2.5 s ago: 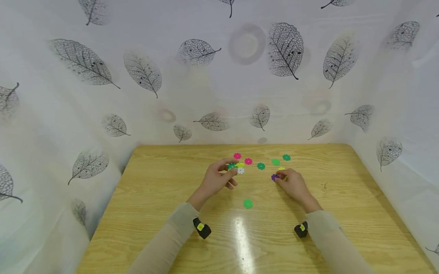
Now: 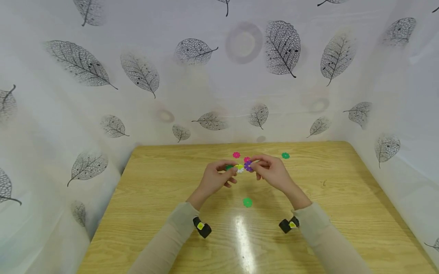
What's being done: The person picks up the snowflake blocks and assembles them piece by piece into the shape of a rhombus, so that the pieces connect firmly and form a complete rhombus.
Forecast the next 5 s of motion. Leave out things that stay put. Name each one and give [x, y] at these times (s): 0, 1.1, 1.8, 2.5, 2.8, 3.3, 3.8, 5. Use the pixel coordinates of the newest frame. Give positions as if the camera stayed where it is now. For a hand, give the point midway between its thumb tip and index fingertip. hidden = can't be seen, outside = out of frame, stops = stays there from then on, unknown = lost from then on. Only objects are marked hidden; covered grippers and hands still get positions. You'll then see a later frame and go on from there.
purple snowflake block: [248, 166] [245, 167] [244, 166] [243, 165] [244, 164] [240, 162] stops
yellow snowflake block: hidden [285, 178] [285, 178] [285, 178] [285, 178] [285, 178] [284, 177] [271, 168]
right hand: [250, 163] [245, 165] [244, 163] [271, 162] [282, 167] [285, 174] [285, 177] [272, 166]

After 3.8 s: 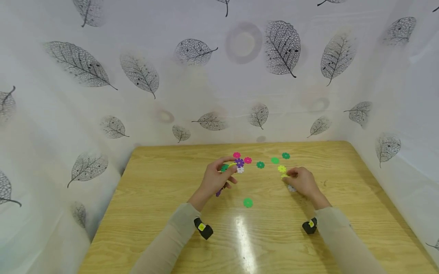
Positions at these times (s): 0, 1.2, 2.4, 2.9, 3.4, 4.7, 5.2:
yellow snowflake block: [285, 177] [272, 168] [251, 164] [249, 165] stops
right hand: [285, 177] [273, 166] [252, 164] [251, 164] [249, 163] [248, 165] [256, 163]

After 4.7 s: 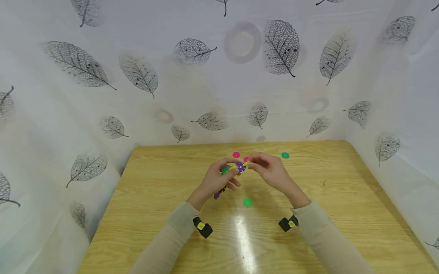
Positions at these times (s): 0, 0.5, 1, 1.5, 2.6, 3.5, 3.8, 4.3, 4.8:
yellow snowflake block: hidden hidden [280, 168] [280, 168] [281, 168] [277, 168] [272, 164] [264, 160] [257, 159]
right hand: [247, 165] [255, 163] [279, 163] [283, 165] [281, 167] [278, 166] [273, 163] [265, 159] [258, 157]

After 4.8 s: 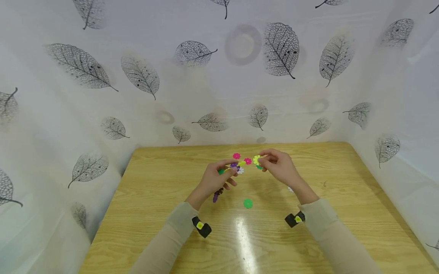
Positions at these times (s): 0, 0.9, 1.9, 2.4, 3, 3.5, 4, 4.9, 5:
multicolored snowflake block chain: [222, 172] [223, 172] [223, 173] [223, 173] [223, 173] [224, 174] [227, 184] [223, 186] [223, 186]
purple snowflake block: [235, 166] [236, 166] [236, 167] [235, 167] [234, 167] [237, 168] [238, 174] [230, 175] [230, 175]
yellow snowflake block: [241, 163] [242, 164] [242, 165] [241, 166] [241, 165] [243, 166] [242, 170] [236, 173] [236, 172]
yellow snowflake block: [257, 160] [251, 161] [249, 162] [248, 162] [247, 161] [248, 163] [247, 165] [243, 170] [242, 170]
right hand: [258, 158] [252, 159] [249, 159] [249, 160] [248, 159] [250, 160] [248, 163] [244, 166] [244, 166]

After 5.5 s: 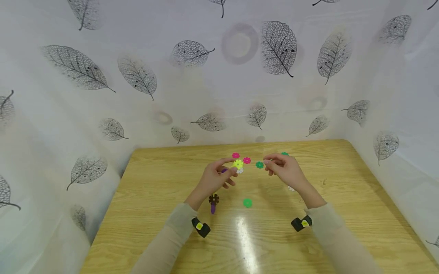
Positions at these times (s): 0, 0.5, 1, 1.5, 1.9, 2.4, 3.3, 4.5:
multicolored snowflake block chain: [219, 183] [219, 182] [217, 182] [218, 182] [218, 182] [219, 184] [222, 185] [227, 189]
purple snowflake block: [224, 170] [223, 170] [222, 169] [222, 169] [223, 169] [222, 169] [224, 169] [234, 175]
white snowflake block: [291, 188] [291, 188] [291, 188] [291, 186] [291, 187] [291, 186] [289, 185] [247, 168]
right hand: [264, 161] [288, 170] [293, 179] [294, 184] [293, 187] [292, 187] [291, 186] [249, 172]

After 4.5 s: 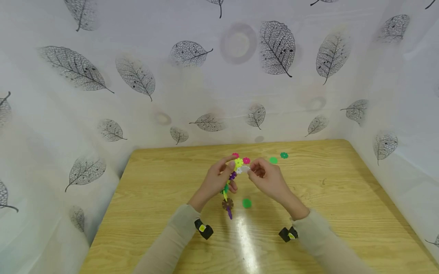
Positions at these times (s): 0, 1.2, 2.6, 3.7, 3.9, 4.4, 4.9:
multicolored snowflake block chain: [226, 190] [242, 194] [247, 197] [256, 193] [253, 189] [252, 190] [250, 192]
purple snowflake block: [233, 176] [238, 178] [241, 182] [244, 183] [240, 180] stops
yellow snowflake block: [236, 169] [238, 171] [239, 174] [237, 179] [234, 176] stops
yellow snowflake block: [238, 162] [236, 163] [235, 167] [231, 174] [227, 172] stops
white snowflake block: [246, 168] [243, 168] [243, 169] [239, 172] [236, 171] stops
left hand: [236, 159] [237, 162] [238, 167] [238, 176] [235, 174] stops
right hand: [249, 172] [245, 171] [244, 174] [243, 175] [246, 173] [251, 167] [269, 158]

